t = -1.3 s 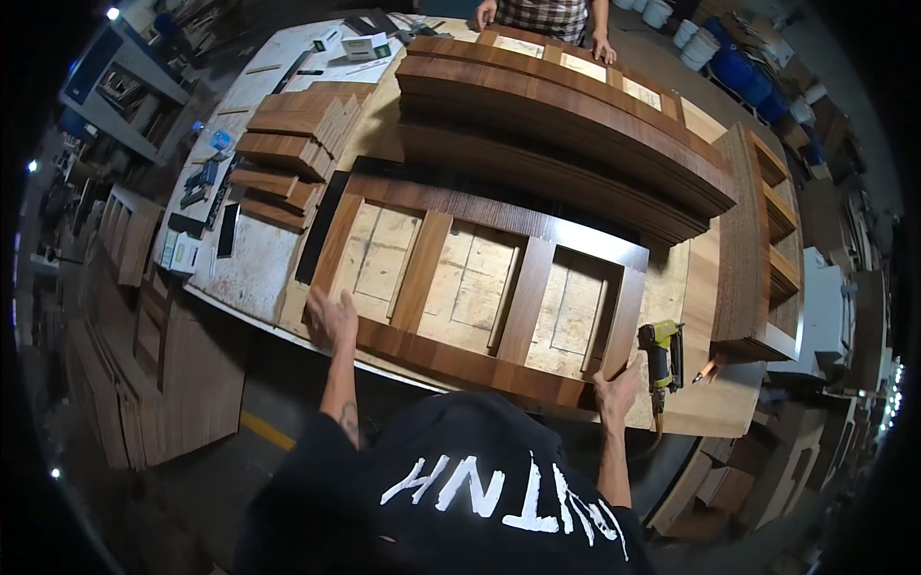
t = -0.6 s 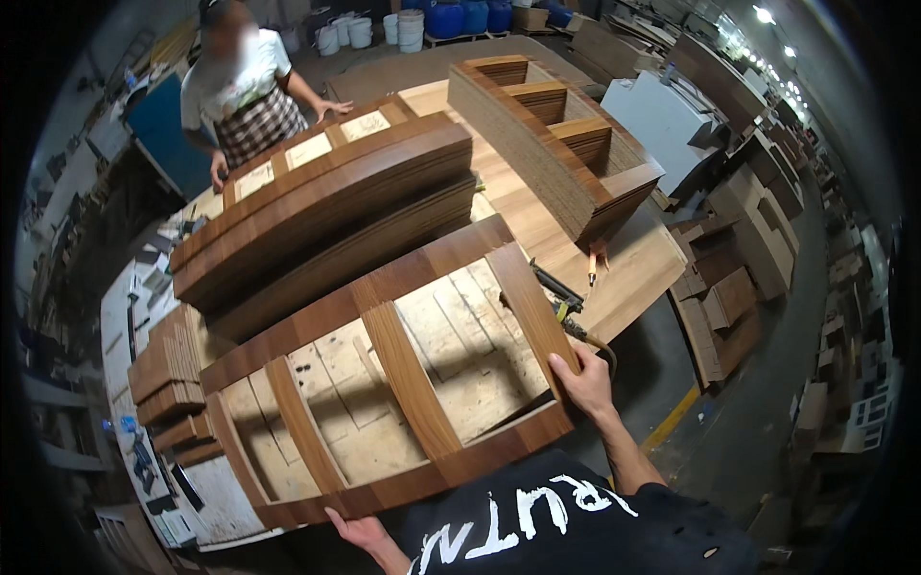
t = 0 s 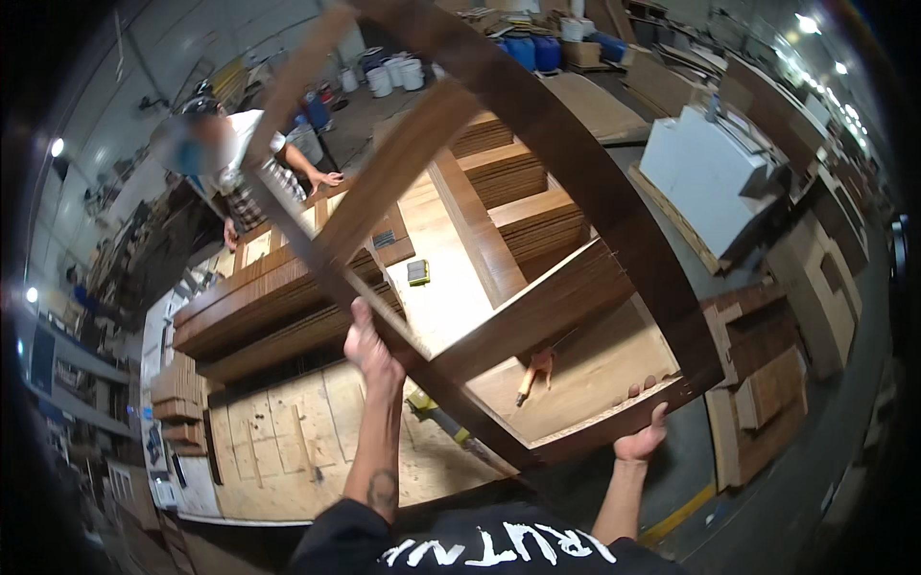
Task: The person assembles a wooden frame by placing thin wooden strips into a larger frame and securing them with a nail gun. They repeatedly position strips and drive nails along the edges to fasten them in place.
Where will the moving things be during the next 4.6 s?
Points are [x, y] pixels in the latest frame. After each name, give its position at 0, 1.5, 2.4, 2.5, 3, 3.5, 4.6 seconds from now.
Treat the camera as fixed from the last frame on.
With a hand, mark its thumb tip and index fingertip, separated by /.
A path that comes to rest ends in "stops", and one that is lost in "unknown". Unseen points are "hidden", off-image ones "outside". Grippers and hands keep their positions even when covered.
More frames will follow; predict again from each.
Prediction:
assembled wooden frame: [482, 244] [517, 189] [525, 187] [522, 183] [539, 171] stops
wide long wooden plank: hidden hidden hidden hidden hidden [302, 335] [302, 402]
left hand: [355, 305]/[372, 305] [529, 293]/[480, 281] [537, 282]/[493, 281] [514, 297]/[489, 292] [247, 382]/[252, 380] [206, 367]/[197, 370] [215, 433]/[213, 434]
right hand: [662, 407]/[660, 377] [635, 251]/[649, 246] [650, 248]/[657, 241] [650, 253]/[664, 244] [454, 279]/[466, 269] [408, 277]/[430, 258] [414, 362]/[422, 359]

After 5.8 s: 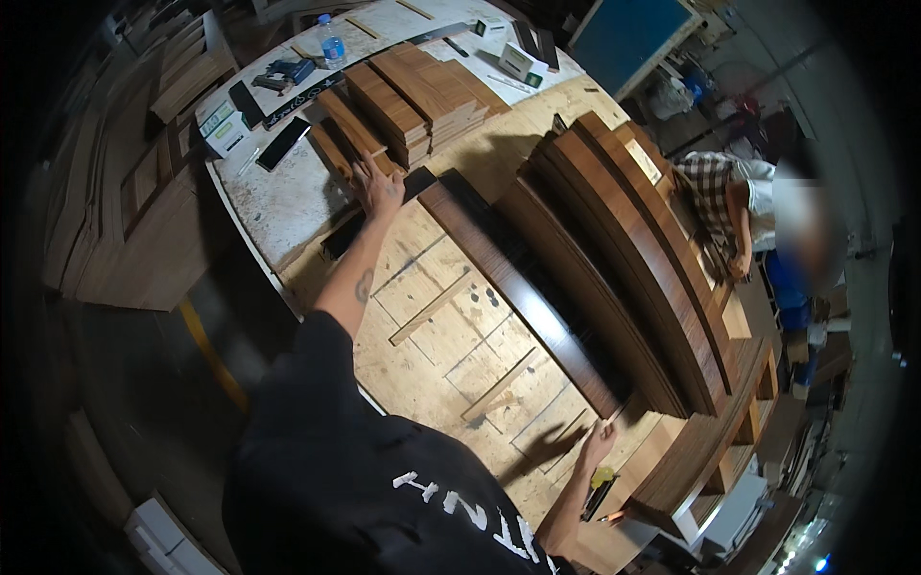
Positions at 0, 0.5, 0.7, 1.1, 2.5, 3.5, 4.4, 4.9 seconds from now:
short wooden strip: hidden [340, 121] [347, 124] [370, 249] [391, 234] [378, 243] stops
short wooden strip: hidden hidden hidden [371, 254] [455, 318] [449, 319] stops
short wooden strip: hidden hidden hidden [372, 244] [457, 310] [505, 404] [514, 395] [514, 395]
left hand: [396, 170]/[363, 151] [381, 152]/[348, 134] [381, 160]/[354, 139] [363, 284]/[355, 248] [387, 265]/[393, 233] [402, 365]/[429, 352] [411, 114]/[388, 125] [395, 129]/[390, 138]
right hand: [600, 421]/[610, 422] [559, 481]/[560, 479] [547, 497]/[545, 497] [510, 467]/[511, 460] [436, 321]/[482, 317] [494, 403]/[512, 407] [466, 433]/[480, 438] [467, 405]/[483, 406]

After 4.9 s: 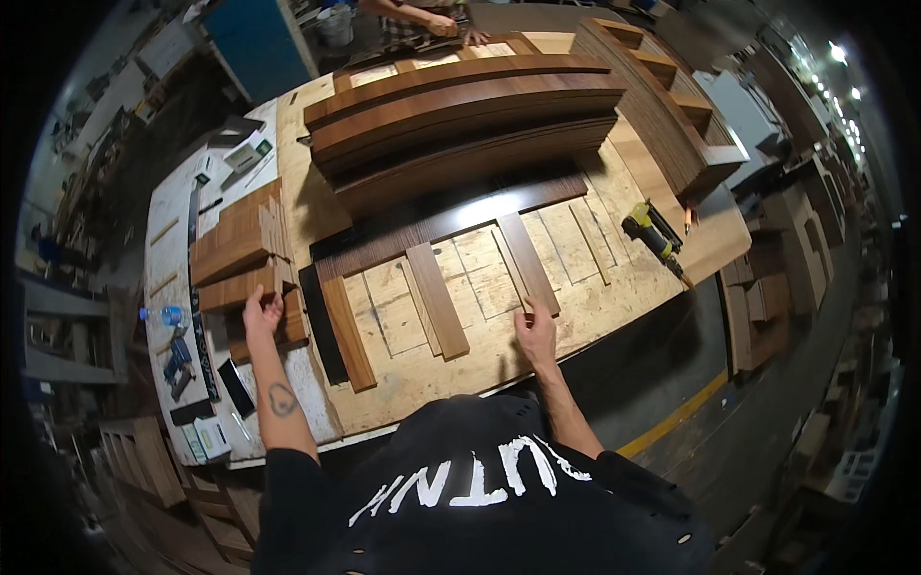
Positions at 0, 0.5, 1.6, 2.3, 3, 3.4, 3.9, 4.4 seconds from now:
short wooden strip: [239, 287] [337, 287] [600, 235] [599, 231] [598, 235] [590, 234] [589, 242] [589, 242]
short wooden strip: [242, 296] [345, 302] [344, 288] [271, 375] [269, 335] stops
left hand: [257, 286]/[263, 293] [337, 305]/[337, 319] [354, 299]/[352, 268] [264, 352]/[253, 360] [237, 335]/[256, 336] [346, 332]/[345, 328] [589, 237]/[561, 214] [585, 237]/[561, 214]
right hand: [515, 311]/[523, 297] [449, 323]/[447, 311] [597, 264]/[613, 245] [603, 248]/[608, 235] [599, 256]/[615, 245] [591, 253]/[599, 249] [586, 209]/[581, 202] [582, 213]/[571, 203]

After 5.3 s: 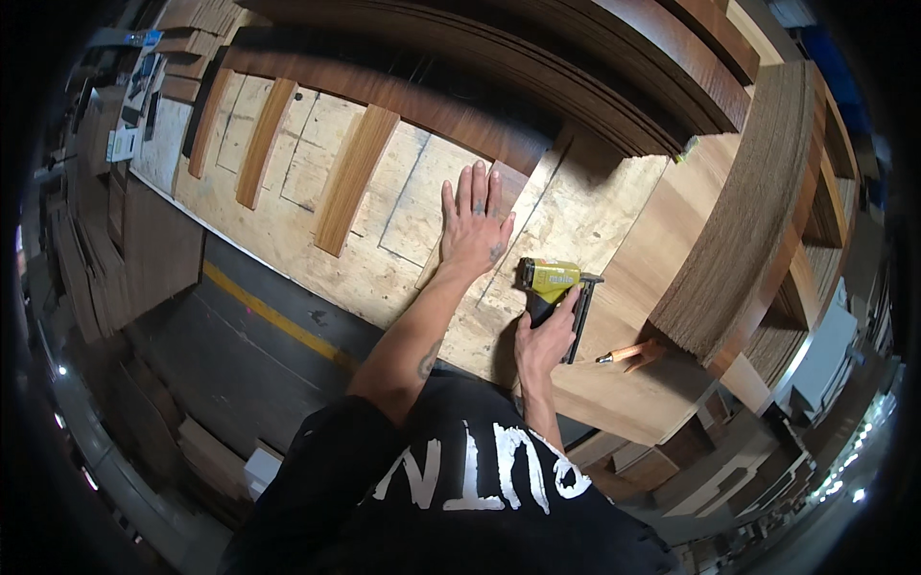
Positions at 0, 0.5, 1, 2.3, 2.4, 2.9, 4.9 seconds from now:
short wooden strip: [486, 223] [482, 228] [490, 243] [490, 246] [490, 248] [450, 264] [450, 264]
yellow nail gun: [554, 298] [631, 200] [581, 204] [562, 195] [563, 197] [545, 208] [430, 125]
left hand: [513, 215]/[493, 171] [511, 223]/[498, 176] [517, 238]/[506, 184] [504, 237]/[507, 186] [507, 235]/[505, 185] [483, 221]/[453, 169] [405, 194]/[369, 141]
right hand: [529, 317]/[581, 288] [610, 229]/[605, 213] [563, 228]/[572, 222] [546, 224]/[554, 200] [549, 226]/[555, 202] [533, 232]/[546, 214] [407, 155]/[424, 131]

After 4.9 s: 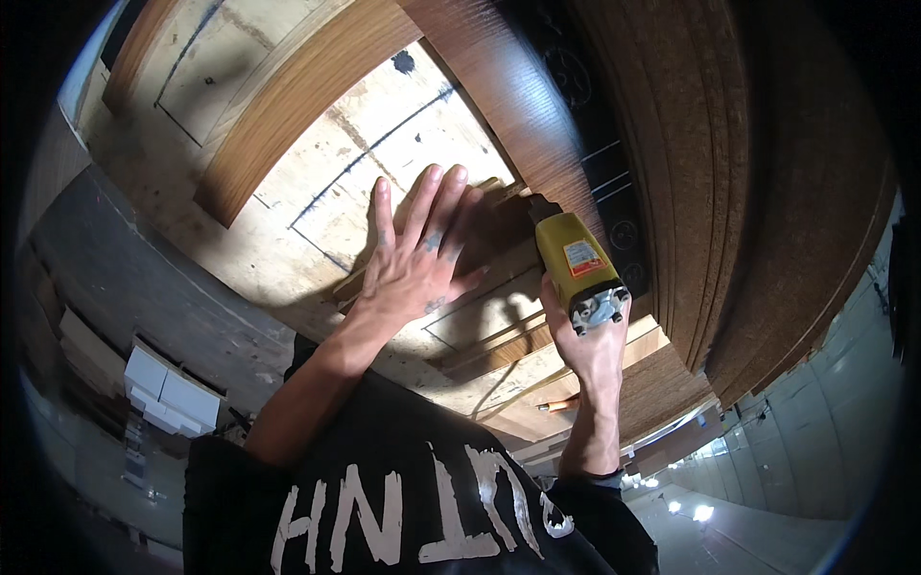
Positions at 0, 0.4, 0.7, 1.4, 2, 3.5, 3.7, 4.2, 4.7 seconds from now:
short wooden strip: [138, 50] [138, 50] [138, 50] [138, 50] [138, 50] outside stops
short wooden strip: [295, 101] [295, 101] [295, 91] [315, 108] [317, 110] [272, 118] stops
short wooden strip: [453, 252] [445, 261] [420, 275] stops
yellow nail gun: [577, 266] [531, 299] [535, 299] [460, 91] [463, 78] outside hidden hidden hidden
left hand: [476, 274]/[470, 189] [480, 256]/[463, 171] [383, 154]/[353, 76] [334, 161]/[297, 68] [336, 166]/[300, 76] [223, 39]/outside [220, 36]/outside [217, 42]/outside [217, 39]/outside
right hand: [537, 290]/[565, 264] [509, 300]/[528, 272] [514, 285]/[528, 268] [424, 165]/[469, 138] [429, 154]/[475, 119] [330, 77]/[407, 37] outside outside outside

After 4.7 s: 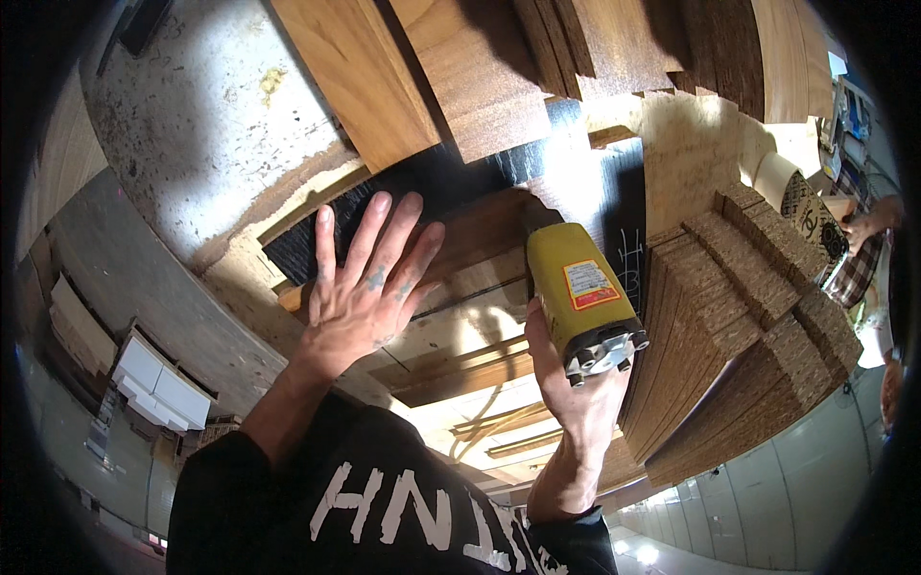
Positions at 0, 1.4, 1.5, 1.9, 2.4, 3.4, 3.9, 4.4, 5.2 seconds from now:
short wooden strip: [424, 247] [398, 233] stops
yellow nail gun: [581, 293] [517, 479] [525, 474] stops
narrow long wooden plank: hidden [719, 382] [719, 382] [719, 382] [720, 380] [495, 391] [424, 391] [414, 353] [413, 311]
left hand: [424, 286]/[435, 229] [408, 207]/[400, 145] [419, 237]/[414, 184] [444, 319]/[433, 267] [299, 330]/[306, 310] [441, 374]/[449, 335] [395, 385]/[394, 362] [304, 274]/[268, 238] [287, 182]/[276, 134]
right hand: [527, 321]/[546, 301] [503, 451]/[519, 448] [516, 448]/[529, 447] [601, 450]/[612, 449] [666, 454]/[672, 457] [504, 468]/[511, 458] [478, 466]/[482, 458] [484, 429]/[493, 424] [488, 429]/[501, 427]

